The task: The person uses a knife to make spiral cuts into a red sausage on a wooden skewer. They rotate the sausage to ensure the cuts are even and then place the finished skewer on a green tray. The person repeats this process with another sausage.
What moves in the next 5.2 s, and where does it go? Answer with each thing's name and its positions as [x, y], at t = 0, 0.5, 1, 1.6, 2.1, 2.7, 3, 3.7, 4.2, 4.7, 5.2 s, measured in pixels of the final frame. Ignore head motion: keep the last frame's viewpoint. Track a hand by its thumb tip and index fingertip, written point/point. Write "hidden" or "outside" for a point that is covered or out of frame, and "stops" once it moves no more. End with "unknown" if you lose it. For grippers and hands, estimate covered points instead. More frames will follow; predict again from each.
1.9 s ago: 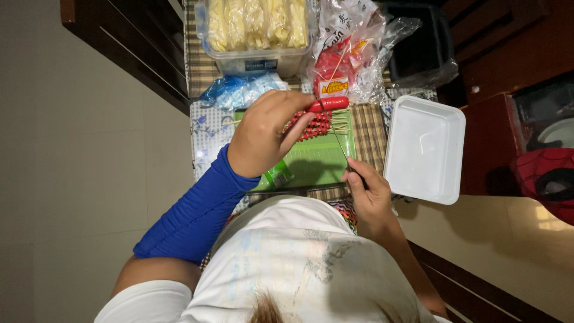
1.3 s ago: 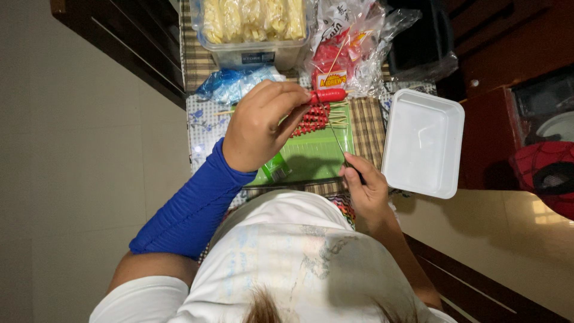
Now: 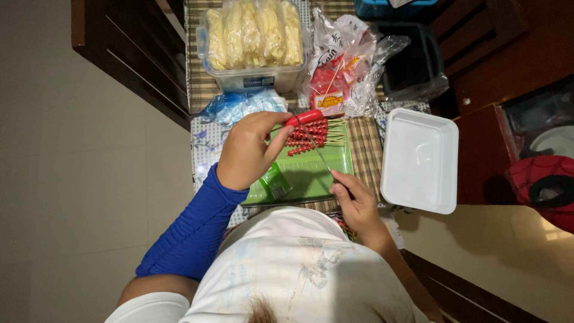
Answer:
red sausage on a wooden skewer: [304, 118] [301, 119] [296, 128] [292, 134] [291, 134] [289, 138] [285, 139] [286, 136] [284, 141] [282, 144] [290, 132]
black-handled knife: [325, 162] [323, 162] [321, 171] [317, 170] [316, 169] [314, 171] [311, 172] [313, 172] [310, 172] [310, 174] [319, 171]
left hand: [290, 130]/[288, 119] [289, 130]/[288, 119] [285, 138]/[284, 127] [282, 143]/[280, 135] [281, 143]/[280, 136] [280, 147]/[278, 140] [277, 149]/[273, 142] [277, 149]/[273, 139] [276, 152]/[273, 142] [273, 156]/[270, 145] [278, 141]/[277, 130]
right hand: [336, 188]/[334, 172] [335, 188]/[332, 173] [330, 191]/[326, 177] [332, 192]/[326, 178] [331, 192]/[325, 178] [330, 194]/[324, 181] [328, 194]/[322, 181] [328, 192]/[322, 179] [327, 194]/[321, 180] [328, 196]/[320, 182] [334, 193]/[329, 178]

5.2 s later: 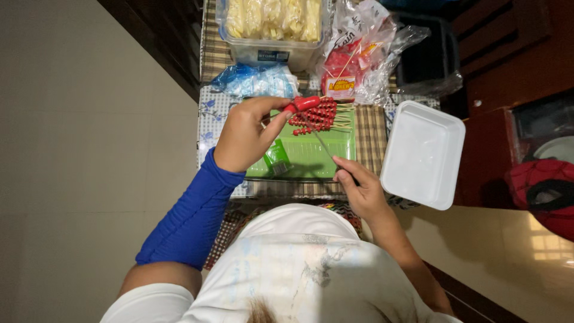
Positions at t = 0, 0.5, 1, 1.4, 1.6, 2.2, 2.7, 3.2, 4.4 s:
red sausage on a wooden skewer: [302, 105] [298, 101] [308, 98] [306, 96] [308, 102] [311, 101] [315, 99] [309, 99] [307, 108]
left hand: [289, 114]/[288, 102] [282, 109]/[281, 97] [291, 111]/[287, 97] [288, 106]/[286, 95] [292, 114]/[289, 101] [296, 114]/[291, 96] [299, 112]/[298, 96] [294, 112]/[294, 98] [292, 120]/[289, 107]

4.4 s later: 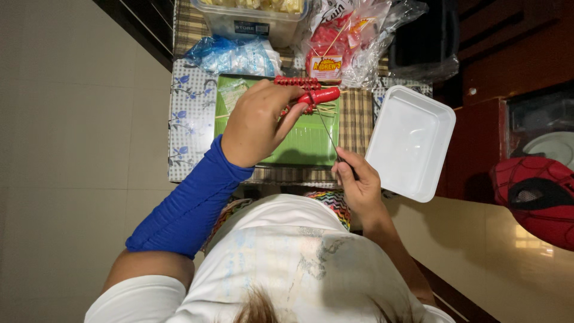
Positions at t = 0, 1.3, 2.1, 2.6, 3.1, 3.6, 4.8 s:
red sausage on a wooden skewer: [319, 96] [333, 89] [334, 88] [334, 86] [333, 86] [336, 86] [337, 90]
left hand: [302, 108]/[300, 93] [314, 103]/[314, 81] [314, 102]/[313, 88] [314, 98]/[312, 82] [314, 97]/[309, 80] [314, 97]/[312, 82] [319, 100]/[314, 87]

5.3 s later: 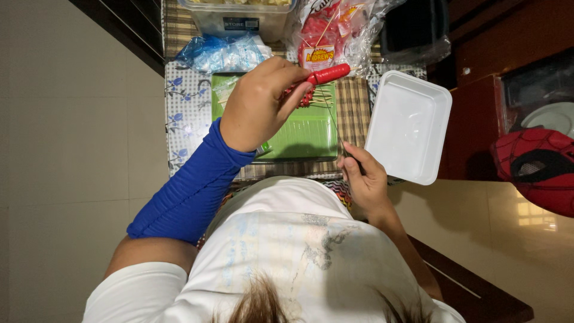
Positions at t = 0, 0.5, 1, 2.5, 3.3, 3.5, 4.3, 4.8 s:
red sausage on a wooden skewer: [328, 74] [332, 76] [336, 80] [316, 78] stops
black-handled knife: [339, 135] [340, 135] [341, 135] [329, 133] stops
left hand: [307, 87]/[306, 74] [312, 90]/[308, 77] [316, 90]/[313, 81] [296, 90]/[294, 74] [296, 88]/[292, 73] [299, 89]/[294, 77] [293, 90]/[286, 77] [296, 91]/[289, 79]
right hand: [346, 162]/[345, 146] [347, 161]/[346, 145] [347, 161]/[346, 144] [337, 160]/[335, 143] stops

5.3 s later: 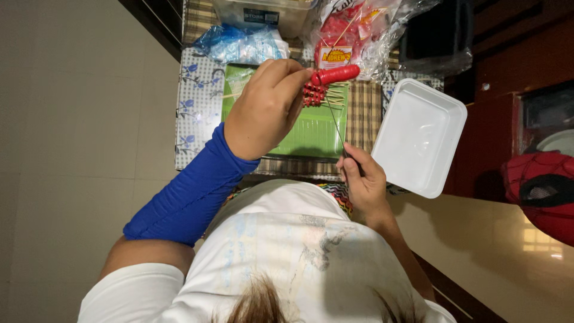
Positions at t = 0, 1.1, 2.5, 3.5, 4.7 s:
red sausage on a wooden skewer: [336, 74] [340, 76] [339, 73] [295, 45] [294, 43]
black-handled knife: [342, 138] [343, 140] [342, 140] [331, 138] [280, 119]
left hand: [303, 92]/[310, 71] [306, 89]/[307, 78] [304, 87]/[305, 78] [272, 67]/[269, 48] [282, 77]/[287, 61]
right hand: [347, 163]/[346, 147] [349, 166]/[350, 148] [347, 165]/[347, 147] [336, 160]/[335, 141] [296, 124]/[285, 121]

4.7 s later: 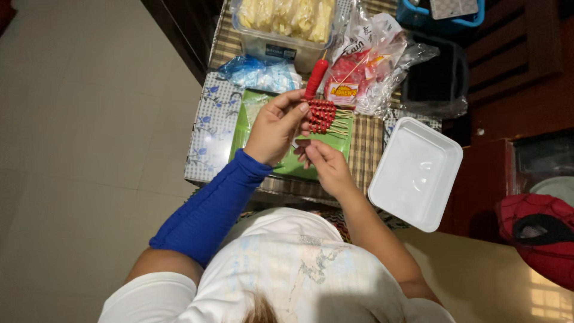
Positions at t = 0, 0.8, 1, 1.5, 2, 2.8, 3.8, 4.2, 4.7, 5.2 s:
red sausage on a wooden skewer: [316, 79] [318, 103] [318, 109] [328, 116] [330, 117] [314, 120] [305, 125] stops
black-handled knife: [297, 145] [314, 151] stops
left hand: [302, 107]/[308, 93] [302, 101]/[312, 82] [313, 100]/[324, 84] [322, 114]/[333, 91] [327, 118]/[336, 98] [308, 110]/[319, 94] [302, 116]/[313, 102] [303, 116]/[314, 104] [305, 117]/[316, 104] [305, 121]/[315, 108]
right hand: [310, 151]/[299, 146] [311, 181]/[308, 173] [312, 184]/[309, 176] [318, 187]/[315, 180] [320, 186]/[319, 181] [314, 189]/[310, 180] [308, 188]/[304, 181] stops

